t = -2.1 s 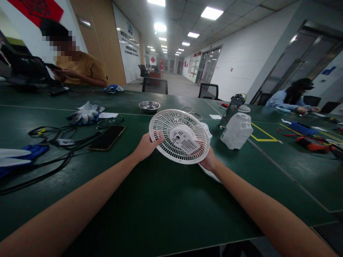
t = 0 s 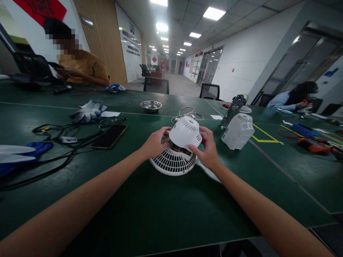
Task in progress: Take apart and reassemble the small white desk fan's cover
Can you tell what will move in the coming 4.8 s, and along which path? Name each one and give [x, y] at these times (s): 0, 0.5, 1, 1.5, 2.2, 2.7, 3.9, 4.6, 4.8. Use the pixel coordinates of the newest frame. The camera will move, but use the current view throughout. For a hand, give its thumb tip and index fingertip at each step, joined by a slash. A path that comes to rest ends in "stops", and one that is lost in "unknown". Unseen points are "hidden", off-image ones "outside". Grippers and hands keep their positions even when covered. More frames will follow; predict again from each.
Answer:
white desk fan body with round grille: [173, 156] [171, 165] [170, 167] [171, 167] [171, 165] [171, 165] [177, 159] stops
white vented motor cover: [185, 133] [183, 143] stops
left hand: [170, 143]/[173, 130] [167, 140]/[172, 142] [174, 155]/[179, 138] [175, 155]/[176, 141] [177, 153]/[175, 141] [178, 156]/[175, 141] [177, 160]/[176, 122] [178, 159]/[180, 130] [180, 159]/[180, 130]
right hand: [188, 147]/[198, 128] [188, 153]/[192, 133] [188, 155]/[190, 131] [187, 155]/[189, 130] [185, 155]/[190, 130] [184, 155]/[189, 132] [188, 157]/[190, 129] [187, 158]/[188, 132] [186, 150]/[189, 131]

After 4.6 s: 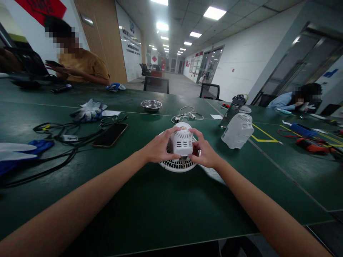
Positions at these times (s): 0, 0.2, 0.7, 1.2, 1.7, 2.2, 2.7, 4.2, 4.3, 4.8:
white desk fan body with round grille: [178, 158] [178, 158] [176, 159] [172, 158] [171, 158] [171, 153] stops
left hand: [179, 157]/[181, 129] [181, 158]/[181, 129] [183, 156]/[183, 128] [181, 152]/[181, 127] [180, 151]/[180, 126] [156, 129]/[158, 133] [158, 132]/[159, 133] stops
right hand: [188, 156]/[188, 131] [187, 148]/[190, 129] [185, 147]/[191, 125] [184, 149]/[187, 126] [186, 147]/[188, 126] [192, 143]/[192, 127] [192, 143]/[191, 129] [185, 159]/[190, 129] stops

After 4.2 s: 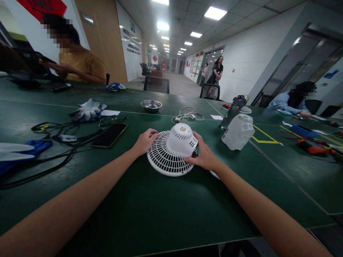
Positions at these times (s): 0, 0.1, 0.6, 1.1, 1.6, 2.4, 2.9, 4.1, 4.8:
white desk fan body with round grille: [171, 154] [171, 154] [171, 154] [178, 141] stops
white vented motor cover: [182, 141] [182, 141] [182, 141] [193, 128] [191, 141] hidden hidden [216, 137] [216, 137]
stack of white motor covers: [238, 131] [238, 131] [238, 131] [238, 131] [238, 131] [238, 131] [238, 131] [239, 129] [237, 118]
right hand: [185, 160]/[190, 130] [184, 161]/[191, 130] [185, 160]/[191, 130] [195, 143]/[199, 129] [197, 139]/[191, 142] [195, 141]/[192, 138] [200, 137]/[203, 129] [230, 135]/[250, 129] [225, 126]/[247, 121]

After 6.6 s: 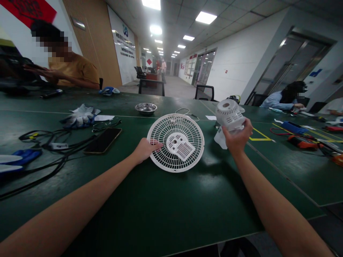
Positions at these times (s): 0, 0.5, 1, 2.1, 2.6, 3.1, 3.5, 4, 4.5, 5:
white desk fan body with round grille: [176, 143] [176, 143] [176, 143] [174, 150] [170, 154] [170, 154] [170, 154] [170, 158] [167, 169] [167, 170]
white vented motor cover: [230, 115] [204, 133] hidden [196, 131] [196, 131] [196, 134] [197, 131] [178, 140] [178, 145] [178, 144]
left hand: [163, 145]/[162, 145] [163, 145]/[162, 145] [163, 145]/[162, 146] [153, 132]/[155, 143] [159, 138]/[158, 142] [159, 137]/[158, 142] [158, 137]/[156, 137] [171, 145]/[172, 132] [172, 159]/[171, 145] [172, 159]/[172, 145]
right hand: [223, 128]/[243, 118] [197, 138]/[206, 131] [201, 134]/[201, 137] [190, 146]/[197, 140] [189, 149]/[191, 140] [196, 142]/[202, 127] [206, 130]/[199, 132] [183, 151]/[188, 130] [184, 157]/[184, 136] [180, 158]/[184, 135]

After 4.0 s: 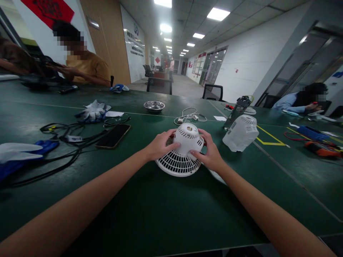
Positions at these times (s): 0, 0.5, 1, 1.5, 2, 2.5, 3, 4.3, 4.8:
white desk fan body with round grille: [178, 157] [175, 168] [175, 169] [176, 163] [181, 163] [182, 170] [183, 169] [183, 147] [188, 141]
white vented motor cover: [188, 139] [188, 145] [187, 144] [188, 142] [186, 142] [187, 149] [188, 149] [197, 132] [200, 143]
left hand: [180, 144]/[181, 131] [180, 158]/[180, 144] [181, 158]/[180, 144] [178, 153]/[179, 139] [179, 162]/[181, 125] [180, 167]/[185, 131] [180, 169]/[185, 132] [160, 130]/[164, 127] [174, 144]/[172, 147]
right hand: [191, 151]/[198, 130] [192, 157]/[193, 136] [189, 158]/[193, 135] [188, 155]/[195, 132] [192, 160]/[197, 131] [192, 169]/[196, 135] [194, 168]/[194, 139] [197, 147]/[209, 126] [205, 139]/[193, 142]

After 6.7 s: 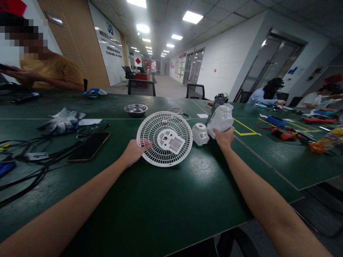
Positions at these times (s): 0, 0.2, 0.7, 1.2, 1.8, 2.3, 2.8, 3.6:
stack of white motor covers: [221, 121] [223, 113] [209, 121] [220, 122] [221, 123] [220, 126] stops
white vented motor cover: hidden hidden hidden hidden hidden [196, 123] [192, 131] [190, 128]
left hand: [152, 145]/[152, 144] [152, 145]/[153, 143] [152, 145]/[152, 144] [152, 145]/[152, 144] [152, 145]/[152, 144] [152, 145]/[152, 145] [152, 144]/[152, 144] [150, 137]/[150, 133]
right hand: [213, 130]/[227, 126] [214, 123]/[229, 120] [205, 127]/[218, 123] [219, 125]/[233, 120] [221, 124]/[237, 117] [196, 132]/[205, 124] [190, 137]/[197, 131] [185, 137]/[180, 136]

